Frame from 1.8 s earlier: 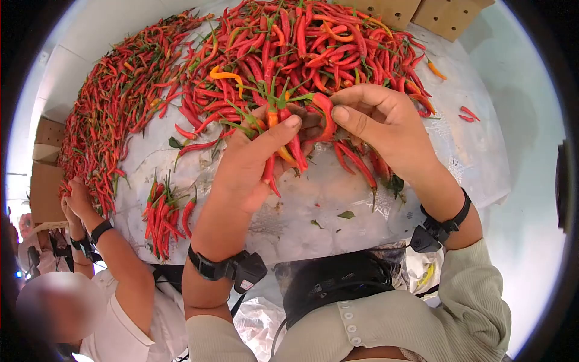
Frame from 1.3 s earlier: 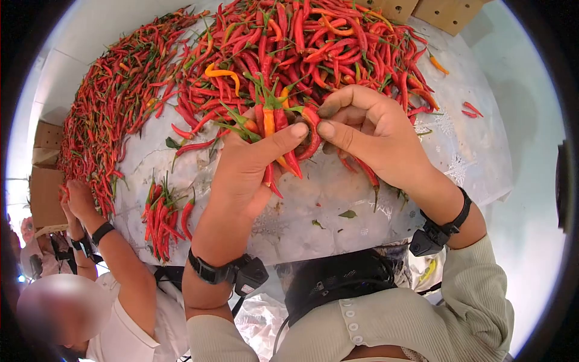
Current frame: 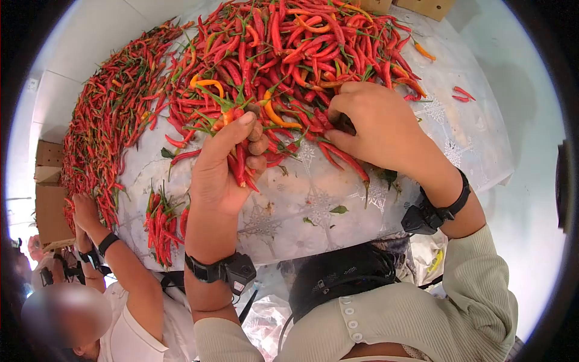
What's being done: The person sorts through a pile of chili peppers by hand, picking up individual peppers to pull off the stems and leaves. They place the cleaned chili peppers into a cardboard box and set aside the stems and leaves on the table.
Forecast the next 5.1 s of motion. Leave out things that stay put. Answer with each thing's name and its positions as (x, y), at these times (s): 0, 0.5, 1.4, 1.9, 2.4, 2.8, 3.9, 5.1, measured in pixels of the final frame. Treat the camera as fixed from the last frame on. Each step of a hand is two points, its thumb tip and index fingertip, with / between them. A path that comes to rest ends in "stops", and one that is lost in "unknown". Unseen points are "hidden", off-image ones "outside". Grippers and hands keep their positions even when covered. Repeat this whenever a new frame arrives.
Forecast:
bunch of red and orange chilies: (235, 145) (233, 142) (225, 151) (218, 144) (215, 149) (208, 144) (221, 142) (244, 144)
wrinkled red chili: (324, 120) (322, 82) hidden hidden hidden hidden hidden hidden
red chili: hidden hidden hidden (271, 77) (257, 140) (295, 45) hidden hidden
long green-orange chili: hidden hidden hidden hidden hidden hidden (327, 85) (266, 122)
left hand: (243, 118)/(252, 110) (242, 119)/(244, 115) (231, 125)/(234, 115) (233, 120)/(231, 106) (240, 123)/(233, 108) (217, 112)/(218, 110) (226, 113)/(235, 116) (250, 122)/(264, 109)
right hand: (338, 133)/(348, 119) (336, 94)/(342, 90) unknown

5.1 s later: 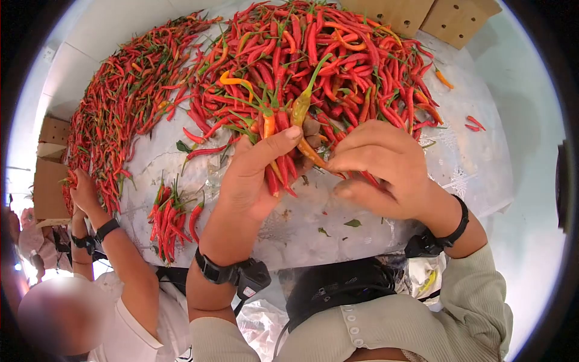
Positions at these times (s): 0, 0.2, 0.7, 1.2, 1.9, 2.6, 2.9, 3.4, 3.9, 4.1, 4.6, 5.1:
bunch of red and orange chilies: (276, 149) (278, 150) (292, 154) (260, 148) (266, 151) (272, 150) (290, 156) (291, 154) (268, 148) (266, 147) (300, 161) (269, 149)
long green-orange chili: (300, 131) (302, 138) (344, 142) hidden hidden hidden hidden hidden hidden hidden hidden hidden
orange-red chili with green stem: hidden hidden hidden hidden (355, 111) (350, 134) (333, 150) (307, 166) hidden hidden hidden hidden
curved red chili: hidden hidden hidden hidden hidden hidden hidden hidden (338, 143) (327, 141) (320, 153) hidden
long slender red chili: (367, 177) (367, 177) (367, 177) (367, 177) (367, 177) (367, 177) (367, 177) (367, 177) (367, 177) (367, 177) (367, 177) (351, 168)
left hand: (286, 129)/(298, 117) (296, 136)/(301, 117) (318, 147)/(314, 127) (267, 120)/(276, 119) (275, 123)/(286, 120) (282, 123)/(292, 120) (319, 142)/(311, 123) (306, 136)/(306, 124) (274, 124)/(283, 113) (274, 123)/(281, 111) (324, 151)/(323, 137) (286, 130)/(283, 118)
right hand: (343, 182)/(341, 162) (352, 156)/(350, 133) (373, 133)/(378, 115) unknown

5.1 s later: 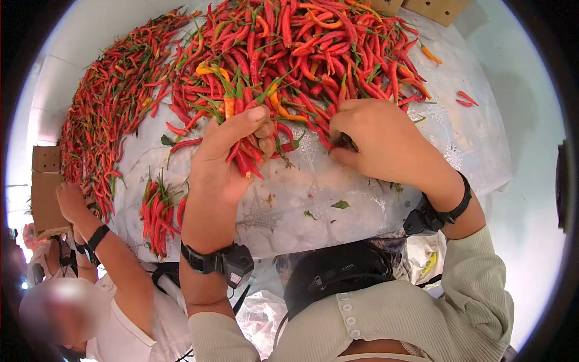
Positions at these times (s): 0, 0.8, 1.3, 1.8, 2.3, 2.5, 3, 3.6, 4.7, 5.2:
bunch of red and orange chilies: (242, 131) (265, 138) (217, 127) (219, 128) (264, 139) (254, 137) (267, 141) (258, 136) (227, 126) (239, 124)
long slender red chili: (333, 146) (298, 129) (235, 130) (238, 130) (290, 147) (282, 144) (295, 152) hidden hidden hidden
thick curved red chili: hidden hidden hidden (298, 118) (300, 133) (290, 131) (305, 138) (325, 105) (227, 100) (243, 101)
red chili with green stem: hidden hidden hidden hidden hidden hidden hidden hidden (313, 142) (314, 105)
left hand: (256, 110)/(255, 100) (291, 122)/(294, 105) (217, 104)/(233, 89) (228, 105)/(242, 89) (294, 130)/(296, 106) (288, 129)/(290, 107) (294, 132)/(297, 105) (258, 108)/(295, 103) (235, 107)/(246, 91) (252, 110)/(260, 95)
right hand: (344, 151)/(348, 137) (316, 167)/(301, 159) (308, 151)/(302, 130) (329, 83)/(324, 97) (318, 99)/(320, 106) (317, 96)/(314, 95) (312, 113)/(308, 110) (334, 80)/(332, 72) (334, 144)/(326, 128) (332, 106)/(335, 88)

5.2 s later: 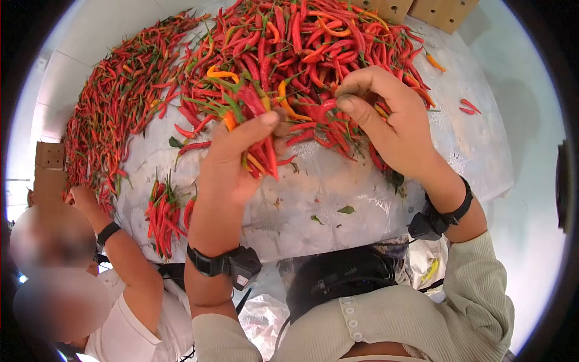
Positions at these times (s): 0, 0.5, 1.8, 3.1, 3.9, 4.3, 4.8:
bunch of red and orange chilies: (252, 129) (272, 137) (167, 207) (167, 213) stops
thick curved red chili: (254, 107) (280, 118) hidden hidden hidden hidden hidden
red chili with green stem: (324, 112) (295, 134) hidden hidden hidden hidden hidden
long red chili: hidden hidden hidden (302, 121) (339, 62) (313, 90) (297, 98)
small bunch of red chilies: hidden hidden hidden (246, 147) (282, 103) (288, 99) (269, 100)
left hand: (264, 116)/(271, 101) (293, 125)/(293, 102) (174, 209)/(151, 198) (259, 161)/(231, 151) (282, 117)/(287, 101) (296, 96)/(298, 83) (270, 89)/(275, 75)
right hand: (341, 114)/(344, 97) (320, 152)/(315, 134) (328, 151)/(316, 143) (345, 121)/(340, 98) (364, 86)/(363, 67) (347, 127)/(342, 114) (338, 171)/(327, 155)

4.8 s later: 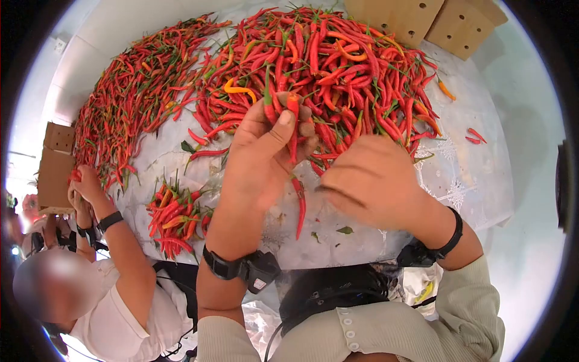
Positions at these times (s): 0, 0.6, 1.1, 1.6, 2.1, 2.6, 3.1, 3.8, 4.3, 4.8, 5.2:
long red chili: (310, 123) (293, 130) (292, 140) hidden hidden hidden hidden hidden hidden hidden hidden
small bunch of red chilies: (283, 122) (282, 128) (287, 137) (312, 147) (301, 142) (305, 139) (298, 144) (307, 175) (304, 226) (231, 243) (170, 222)
long straight red chili: (300, 206) (316, 186) (360, 121) (325, 161) (308, 159) hidden hidden hidden hidden hidden hidden
left hand: (285, 113)/(290, 98) (262, 106)/(291, 91) (266, 105)/(296, 107) (315, 124)/(325, 121) (305, 126)/(312, 117) (301, 124)/(307, 115) (297, 121)/(302, 118) (332, 162)/(330, 153) (292, 187)/(311, 180) (213, 216)/(230, 199) (162, 207)/(149, 201)
right hand: (341, 195)/(332, 180) (327, 192)/(323, 176) (374, 109)/(360, 110) (346, 164)/(336, 151) (397, 107)/(396, 94) (387, 152)/(392, 142) (478, 124)/(479, 107) (478, 148)/(477, 140) (323, 209)/(319, 184) (319, 186)/(317, 168) (346, 154)/(344, 138)

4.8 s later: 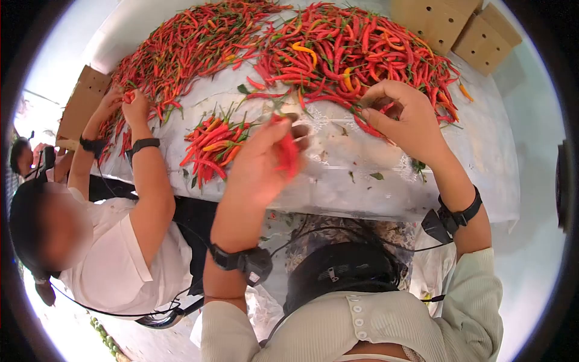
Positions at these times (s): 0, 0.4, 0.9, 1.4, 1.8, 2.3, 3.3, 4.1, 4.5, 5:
small bunch of red chilies: (286, 149) (222, 133) (235, 115) stops
thin orange-red chili: hidden hidden (381, 86) (403, 72) (390, 97) (369, 80) (363, 106) hidden hidden hidden
left hand: (277, 121)/(291, 117) (217, 120)/(205, 113) (243, 101)/(220, 94) (269, 77)/(256, 68) (398, 82)/(392, 92) (373, 82)/(366, 80) (372, 71)/(378, 71) (387, 82)/(386, 75) (382, 78)/(384, 74) (384, 78)/(383, 79)
right hand: (370, 113)/(369, 101) (388, 103)/(387, 92) (396, 99)/(397, 86) (406, 89)/(403, 81) (405, 99)/(407, 88) (409, 125)/(415, 115) (401, 104)/(404, 89) (395, 120)/(399, 109) (403, 96)/(407, 86) (413, 81)/(402, 78)

